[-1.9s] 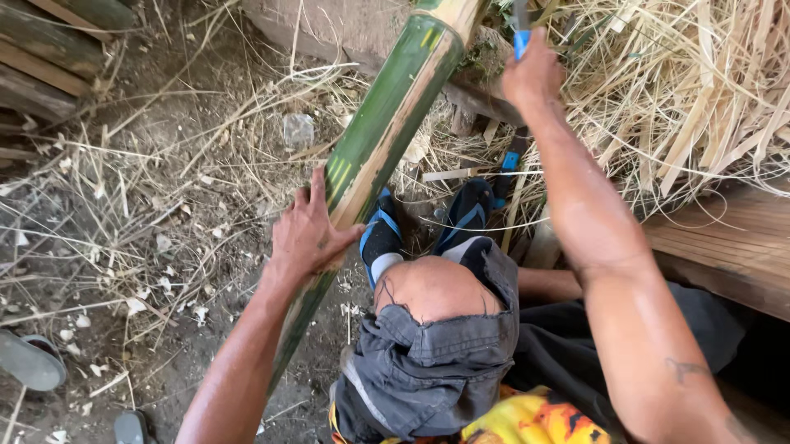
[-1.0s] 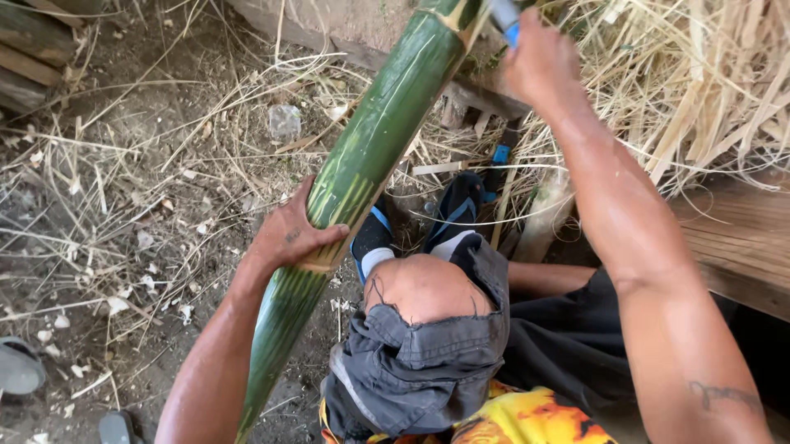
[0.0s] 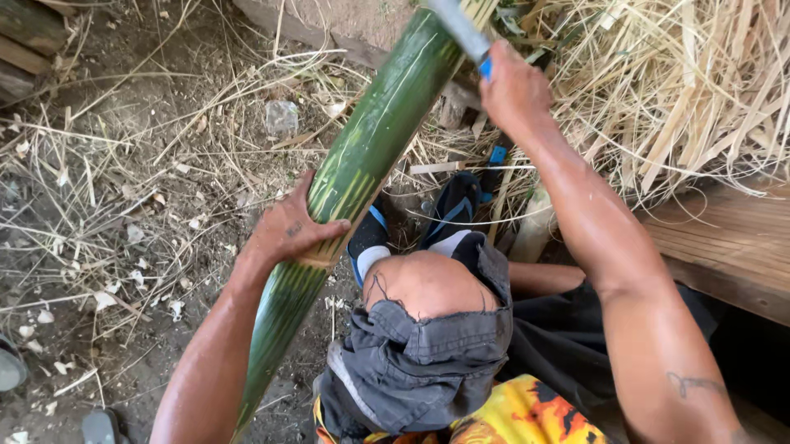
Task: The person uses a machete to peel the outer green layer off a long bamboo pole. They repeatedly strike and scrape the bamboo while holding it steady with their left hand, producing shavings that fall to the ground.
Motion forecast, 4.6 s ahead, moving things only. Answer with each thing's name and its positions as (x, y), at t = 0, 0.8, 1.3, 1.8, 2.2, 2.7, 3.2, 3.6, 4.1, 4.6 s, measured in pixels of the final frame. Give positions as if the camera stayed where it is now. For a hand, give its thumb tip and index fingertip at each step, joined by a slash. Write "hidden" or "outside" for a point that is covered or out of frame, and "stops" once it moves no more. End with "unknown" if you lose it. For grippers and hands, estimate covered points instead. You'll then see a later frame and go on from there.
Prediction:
long green bamboo pole: (351, 175) (356, 182) (349, 178) (344, 166) (345, 167) (358, 168) (364, 164) (368, 162) (360, 181) (361, 174)
machete with blue handle: (457, 22) (546, 12) (349, 136) (388, 74) (356, 113) (363, 103) (379, 64) (417, 27) (355, 148) (517, 5)
left hand: (345, 228)/(304, 169) (335, 219)/(321, 174) (346, 218)/(303, 154) (339, 215)/(300, 153) (335, 214)/(296, 154) (357, 225)/(314, 159) (363, 230)/(315, 165) (365, 231)/(318, 165) (362, 229)/(313, 164) (364, 230)/(319, 170)
right hand: (492, 80)/(496, 68) (554, 57)/(565, 43) (435, 134)/(441, 135) (461, 100)/(466, 98) (455, 105)/(461, 112) (446, 133)/(447, 127) (466, 112)/(470, 102) (493, 85)/(499, 70) (444, 124)/(456, 135) (537, 37)/(549, 19)

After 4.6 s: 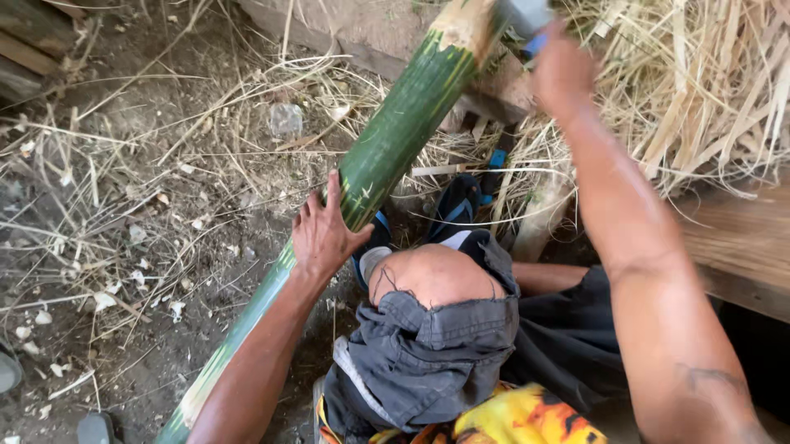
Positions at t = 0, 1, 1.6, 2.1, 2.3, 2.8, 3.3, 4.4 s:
long green bamboo pole: (370, 173) (359, 143) (349, 122) (388, 76) (364, 129) (321, 165) (331, 155) (357, 166)
machete with blue handle: (527, 15) (453, 1) outside outside outside (430, 20) (417, 8) (380, 117)
left hand: (371, 228)/(330, 167) (358, 190)/(315, 129) (465, 70)/outside (405, 114)/(367, 28) (370, 175)/(335, 100) (326, 220)/(291, 154) (371, 131)/(328, 55) (372, 201)/(317, 148)
right hand: (545, 46)/(558, 30) (489, 69)/(493, 56) (484, 68)/(498, 46) (484, 64)/(500, 44) (483, 63)/(491, 44) (483, 86)/(487, 65) (468, 95)/(473, 81) (441, 143)/(463, 133)

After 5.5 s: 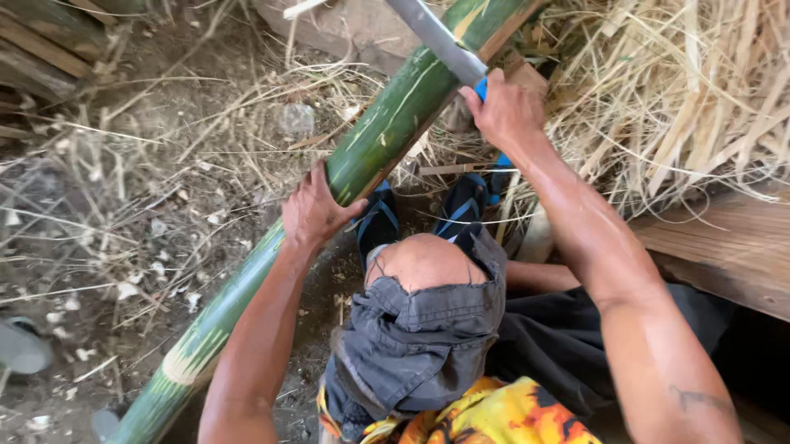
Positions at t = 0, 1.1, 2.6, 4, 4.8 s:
machete with blue handle: (438, 39) (400, 62) (413, 43) (388, 92) (547, 17)
left hand: (362, 206)/(316, 162) (358, 198)/(315, 162) (348, 195)/(311, 157) (370, 210)/(324, 155) (369, 206)/(324, 156)
right hand: (457, 92)/(482, 99) (440, 112)/(469, 112) (443, 99)/(471, 103) (431, 142)/(454, 135) (540, 41)/(572, 43)

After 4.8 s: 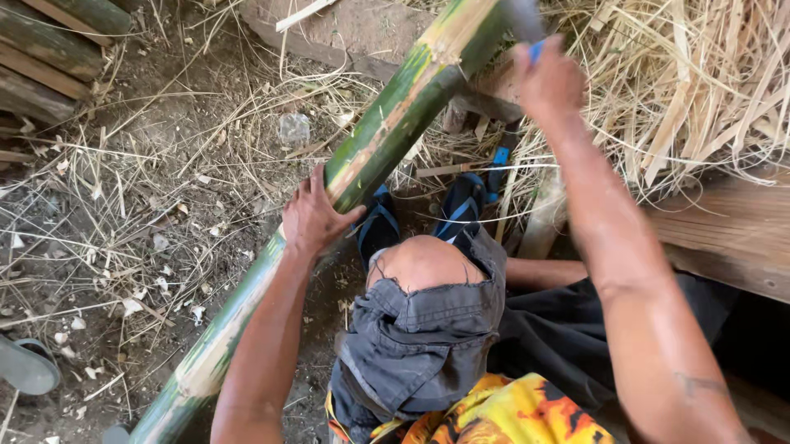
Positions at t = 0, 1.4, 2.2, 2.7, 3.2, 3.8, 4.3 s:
long green bamboo pole: (352, 175) (343, 173) (349, 193) (354, 186) stops
machete with blue handle: (525, 20) (451, 39) (469, 52) (414, 112) (435, 61) (449, 44) (397, 84)
left hand: (363, 213)/(316, 167) (352, 207)/(309, 160) (346, 216)/(324, 180) (366, 224)/(320, 179) (361, 223)/(316, 175) (359, 220)/(316, 174) (356, 217)/(317, 171)
right hand: (519, 42)/(552, 43) (449, 88)/(475, 88) (480, 99)/(506, 101) (440, 140)/(464, 135) (457, 104)/(480, 111) (464, 92)/(493, 91) (433, 133)/(460, 130)

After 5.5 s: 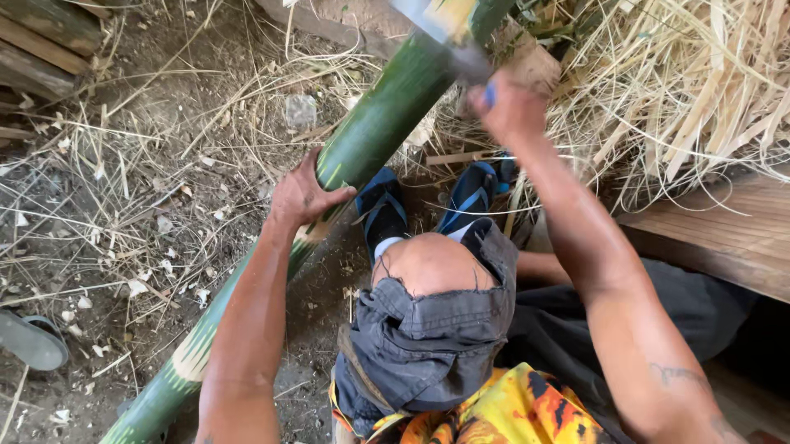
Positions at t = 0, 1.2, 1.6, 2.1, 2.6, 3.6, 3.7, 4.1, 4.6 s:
machete with blue handle: (447, 43) (393, 98) (410, 69) (473, 13) (465, 20) (427, 36) (385, 76) (562, 2) (405, 59)
left hand: (352, 199)/(314, 150) (370, 200)/(322, 150) (368, 204)/(318, 151) (367, 201)/(318, 150) (363, 201)/(316, 153) (358, 191)/(312, 147) (357, 191)/(311, 147) (358, 199)/(317, 149) (365, 202)/(314, 150)
right hand: (467, 91)/(492, 98) (451, 127)/(484, 115) (454, 122)/(484, 120) (480, 50)/(518, 52) (471, 60)/(502, 54) (450, 80)/(478, 78) (432, 125)/(459, 116) (551, 21)/(578, 34) (438, 113)/(466, 106)

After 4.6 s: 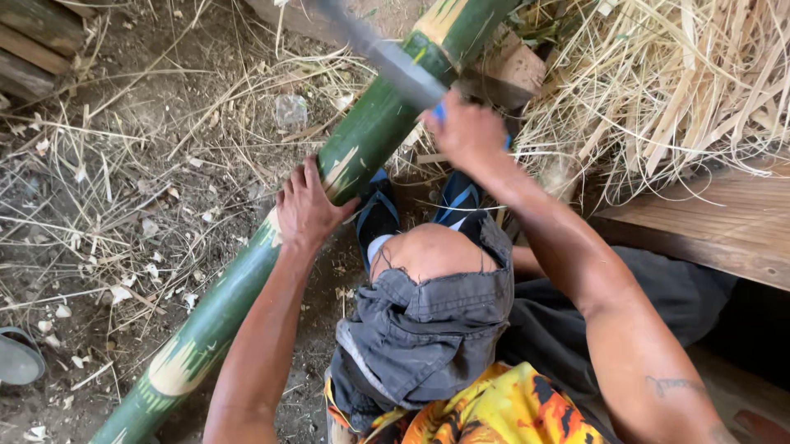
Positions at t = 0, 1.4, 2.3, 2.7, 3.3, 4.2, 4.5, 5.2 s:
machete with blue handle: (393, 64) (381, 70) (391, 61) (513, 12) (359, 109) (359, 112) (418, 41) (355, 116)
left hand: (356, 205)/(304, 154) (352, 204)/(301, 155) (350, 197)/(301, 148) (348, 197)/(301, 148) (341, 199)/(301, 155) (357, 210)/(302, 161) (358, 206)/(303, 159) (352, 205)/(303, 158)
right hand: (426, 116)/(453, 109) (425, 124)/(450, 119) (425, 117)/(451, 113) (505, 29)/(523, 45) (408, 150)/(435, 134) (403, 150)/(431, 136) (442, 89)/(473, 87) (404, 150)/(432, 137)

